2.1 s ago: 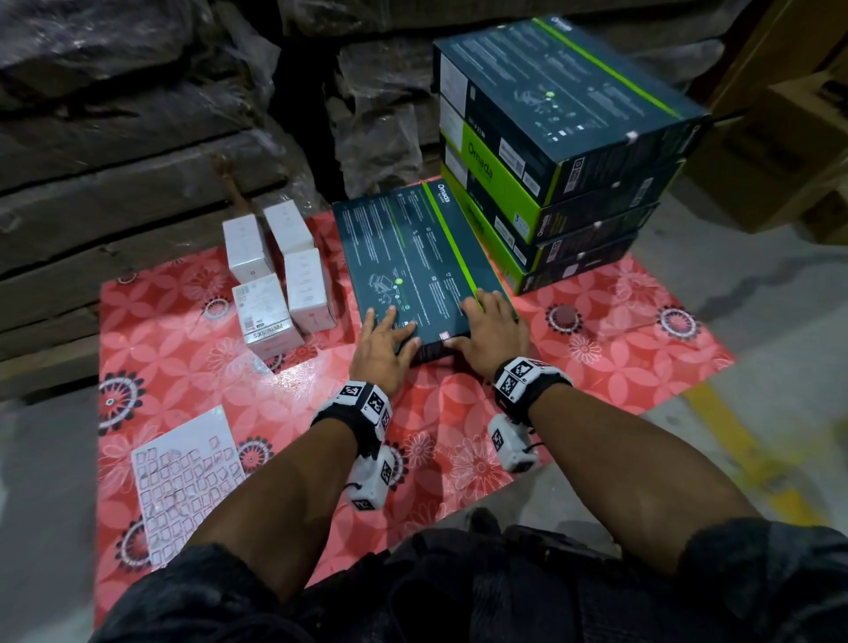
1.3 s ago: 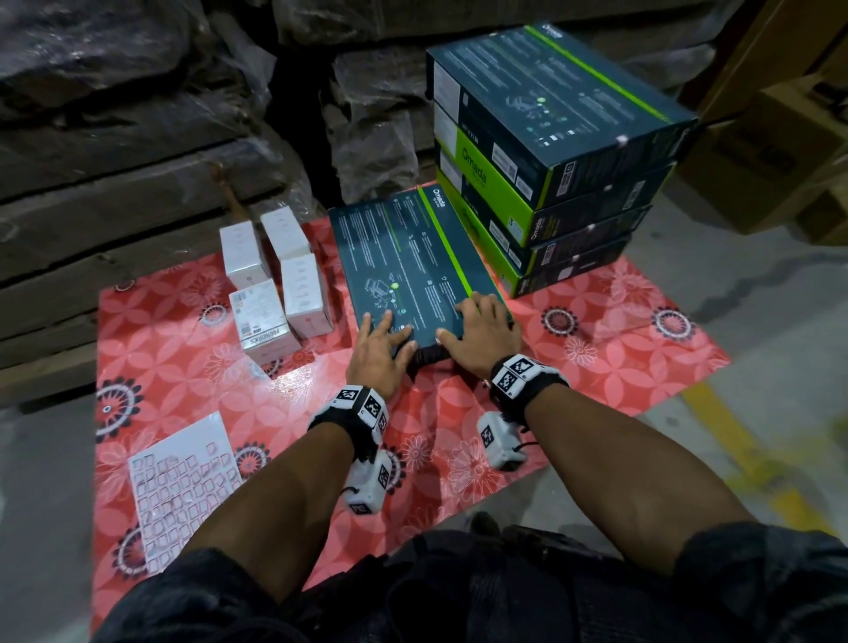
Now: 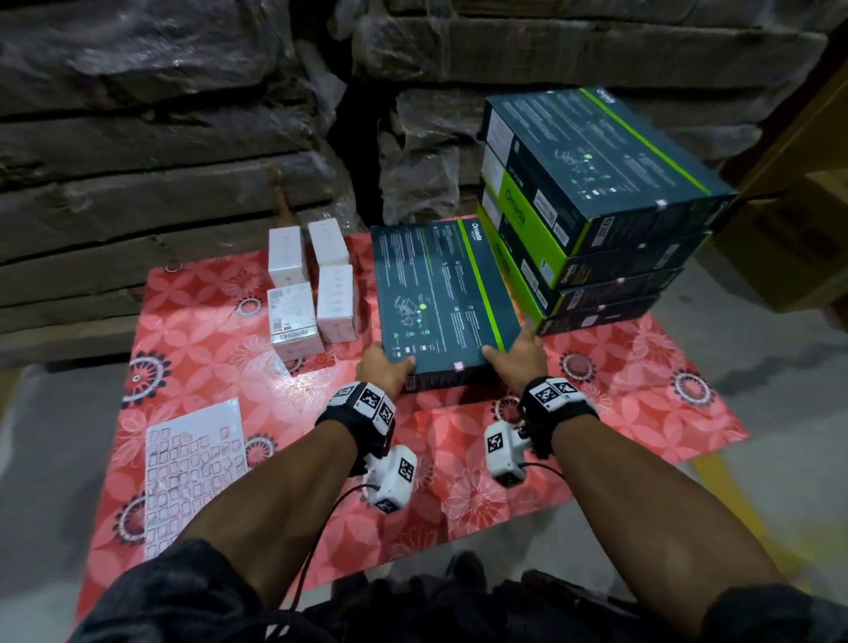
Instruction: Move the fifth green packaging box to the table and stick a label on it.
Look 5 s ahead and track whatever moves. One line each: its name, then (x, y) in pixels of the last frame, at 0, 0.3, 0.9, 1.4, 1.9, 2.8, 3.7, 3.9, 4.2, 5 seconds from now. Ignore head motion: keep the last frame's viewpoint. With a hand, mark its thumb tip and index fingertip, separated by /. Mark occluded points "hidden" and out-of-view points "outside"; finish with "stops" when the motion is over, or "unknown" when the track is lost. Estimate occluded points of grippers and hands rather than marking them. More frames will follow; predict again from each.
dark green Omada box: (440, 300) (441, 327) (438, 350) (429, 351) (392, 363) (406, 363) (450, 366) (443, 373) (416, 379) (396, 372)
left hand: (415, 360)/(397, 349) (406, 381)/(391, 381) (399, 344)/(387, 362) (396, 345)/(383, 355) (377, 360)/(345, 377) (367, 289)/(342, 276) (384, 316)/(352, 309) (376, 337)/(337, 334) (351, 365)/(298, 379) (336, 392)/(309, 419)
right hand: (483, 346)/(527, 324) (490, 371)/(524, 368) (474, 345)/(491, 352) (450, 328)/(480, 344) (411, 329)/(434, 329) (440, 391)/(489, 430) (503, 378)/(534, 401) (501, 363)/(545, 383) (479, 351)/(513, 352) (437, 302)/(458, 275)

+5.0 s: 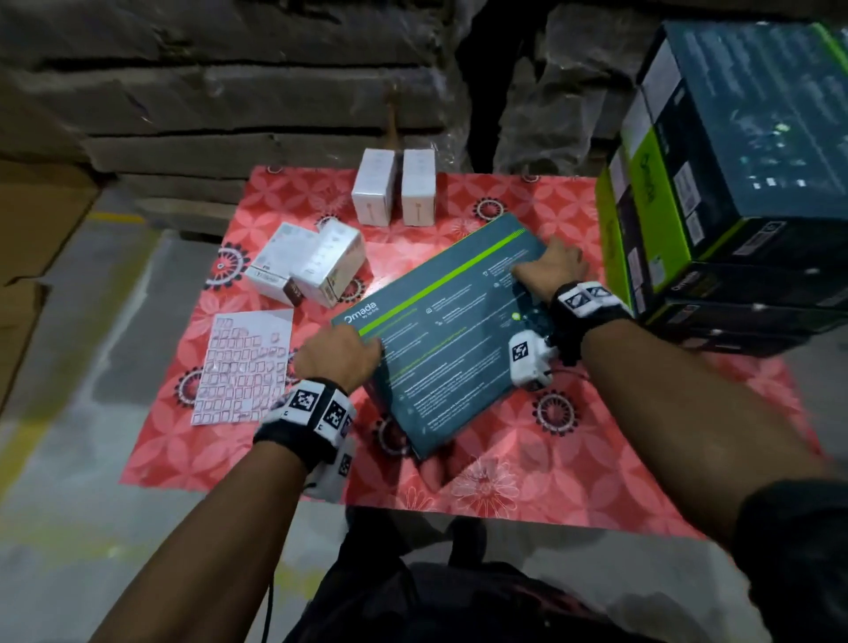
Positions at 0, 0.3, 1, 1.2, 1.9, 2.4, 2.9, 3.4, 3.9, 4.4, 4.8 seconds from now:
dark green Omada box: (448, 331) (475, 333) (475, 302) (469, 295) (487, 271) (490, 266) stops
white sheet of red-bordered labels: (244, 366) (244, 366) (244, 366) (244, 366) (244, 366) (244, 366) (244, 366) (265, 363) (272, 374) (265, 373) (265, 370)
left hand: (377, 335)/(346, 353) (422, 306)/(388, 293) (419, 324)/(404, 292) (412, 369)/(425, 294) (443, 366)/(442, 298) (447, 352)/(441, 301) (314, 362)/(308, 357) (238, 356)/(236, 330) (251, 347)/(257, 322) (250, 347)/(254, 334) (253, 348)/(256, 325)
right hand: (511, 271)/(547, 247) (523, 330)/(590, 338) (494, 304)/(551, 301) (500, 290)/(550, 275) (474, 352)/(512, 308) (493, 359)/(510, 318) (367, 354)/(368, 343) (292, 341)/(291, 334) (275, 334)/(276, 329) (280, 333)/(280, 336) (278, 319)/(273, 329)

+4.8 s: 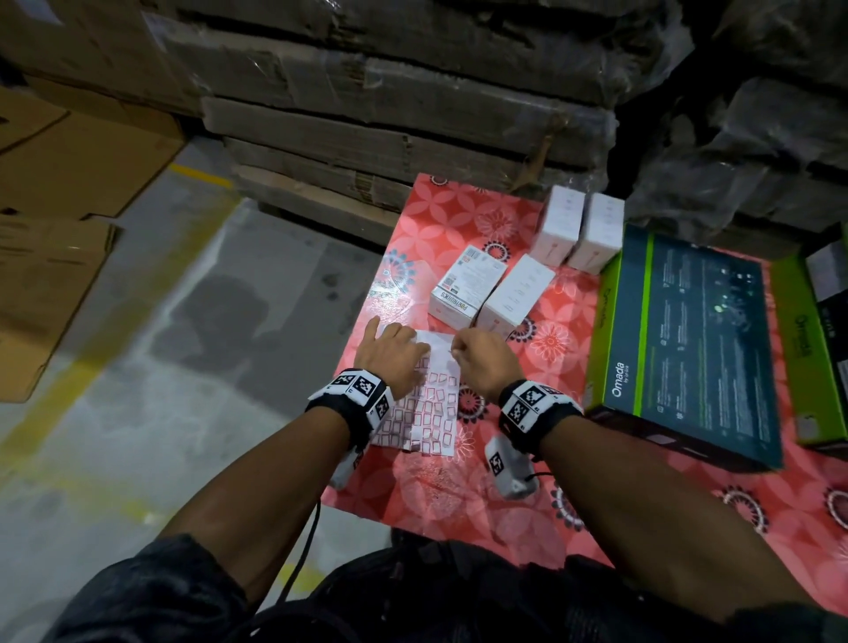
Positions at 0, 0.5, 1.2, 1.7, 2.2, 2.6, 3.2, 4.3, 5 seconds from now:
dark green Omada box: (686, 342) (686, 342) (677, 342) (670, 331) (685, 326) (682, 327) (684, 325) (685, 326) (672, 323)
white sheet of red-bordered labels: (423, 395) (438, 411) (449, 398) stops
small red-bordered label: hidden (546, 343) hidden hidden hidden hidden hidden hidden (692, 421)
left hand: (425, 373)/(424, 347) (441, 353)/(452, 344) (666, 402)/(663, 351) (650, 425)/(652, 365) (666, 413)/(659, 402) (667, 410)/(662, 403) (671, 411)/(663, 401) (669, 411)/(658, 402) (652, 408)/(644, 370)
right hand: (460, 349)/(454, 359) (544, 346)/(543, 347) (733, 403)/(739, 399) (736, 411)/(747, 403) (729, 418)/(722, 410) (715, 427)/(705, 421) (707, 427)/(696, 418) (706, 449)/(697, 421) (711, 407)/(759, 385)

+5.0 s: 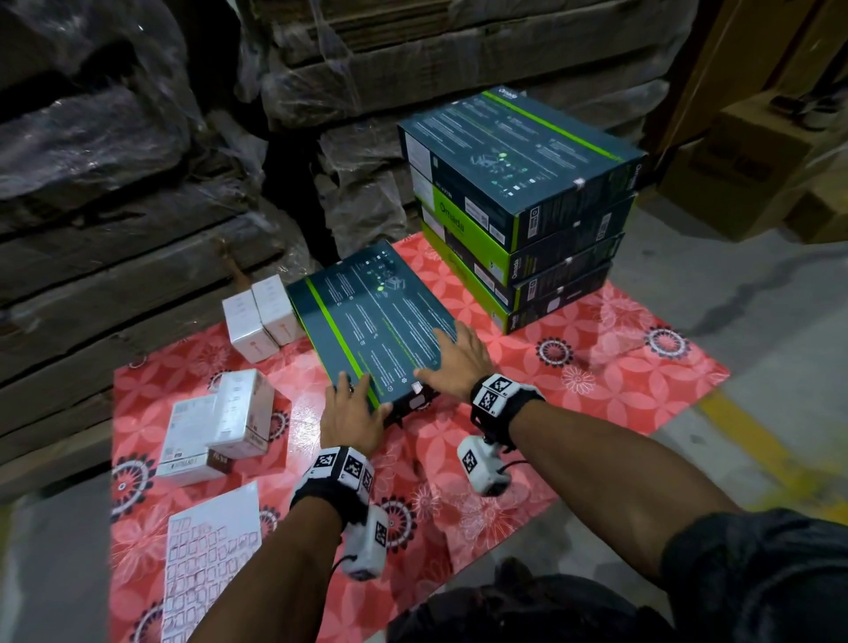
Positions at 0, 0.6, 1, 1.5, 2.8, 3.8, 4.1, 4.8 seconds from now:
left hand: (388, 403)/(367, 380) (386, 400)/(362, 371) (386, 399)/(365, 372) (389, 404)/(395, 369) (384, 395)/(351, 369) stops
right hand: (415, 370)/(437, 326) (412, 379)/(433, 332) (414, 376)/(432, 334) (415, 389)/(434, 344) (412, 387)/(433, 338) (418, 387)/(431, 345) (412, 377)/(432, 343) (417, 373)/(431, 333)

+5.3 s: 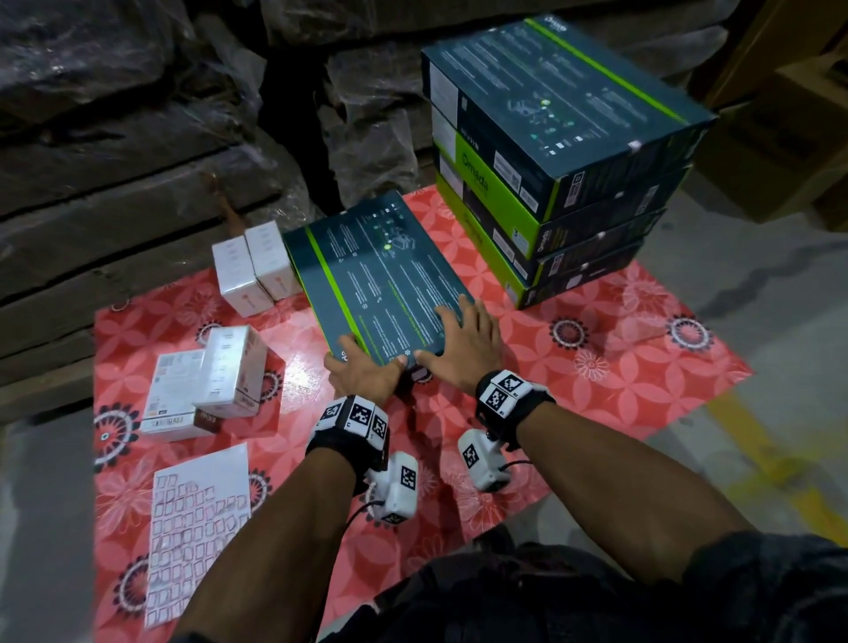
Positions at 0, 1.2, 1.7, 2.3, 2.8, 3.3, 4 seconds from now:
dark green Omada box: (380, 282) (382, 288) (384, 289) (400, 329) (400, 331) (401, 330) (352, 223)
small red-bordered label: hidden (420, 361) (420, 359) (652, 84) stops
left hand: (402, 355)/(357, 346) (397, 362)/(353, 343) (396, 360)/(352, 341) (395, 398)/(342, 358) (359, 330)/(342, 342) (369, 321)/(360, 340) (316, 229)/(284, 224)
right hand: (417, 349)/(439, 305) (415, 363)/(439, 313) (420, 360)/(439, 313) (456, 360)/(476, 335) (416, 301)/(454, 301) (403, 303)/(426, 313) (374, 209)/(418, 185)

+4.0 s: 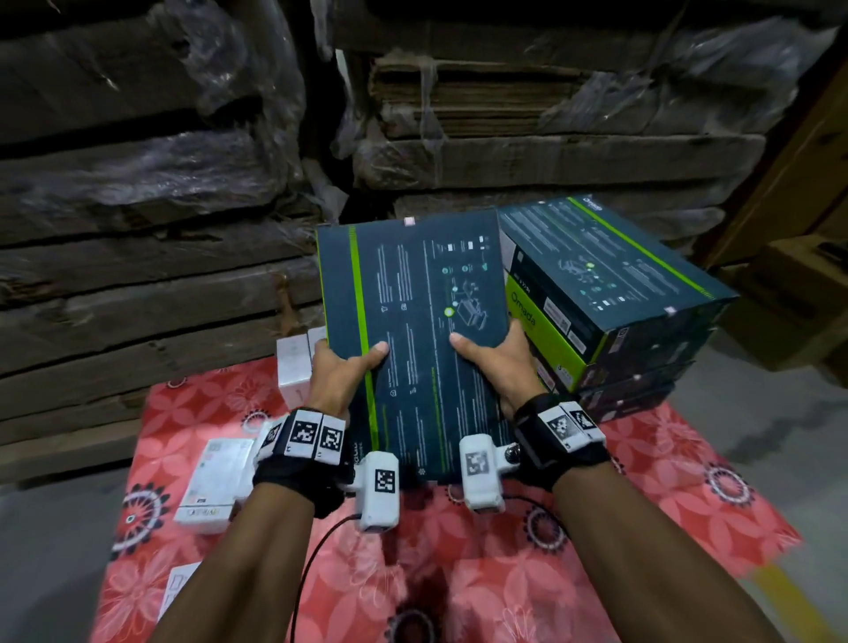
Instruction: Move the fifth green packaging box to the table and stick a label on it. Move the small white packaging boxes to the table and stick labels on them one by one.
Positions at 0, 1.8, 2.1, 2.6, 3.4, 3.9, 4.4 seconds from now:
dark green Omada box: (417, 342) (524, 255) (525, 253) (541, 235) (557, 222) stops
small white box: (258, 457) (258, 457) (258, 457) (258, 457) (258, 457) (258, 457) (281, 449)
left hand: (392, 347)/(360, 336) (557, 197)/(532, 210) (584, 195)/(544, 216) (612, 258)/(575, 253) (567, 292)/(563, 316) (471, 463)/(446, 447) (270, 491)/(239, 458)
right hand: (446, 337)/(480, 318) (638, 177)/(643, 181) (655, 182)/(660, 189) (697, 235)/(707, 227) (738, 316)/(740, 315) (522, 468)/(517, 454) (329, 485)/(341, 457)

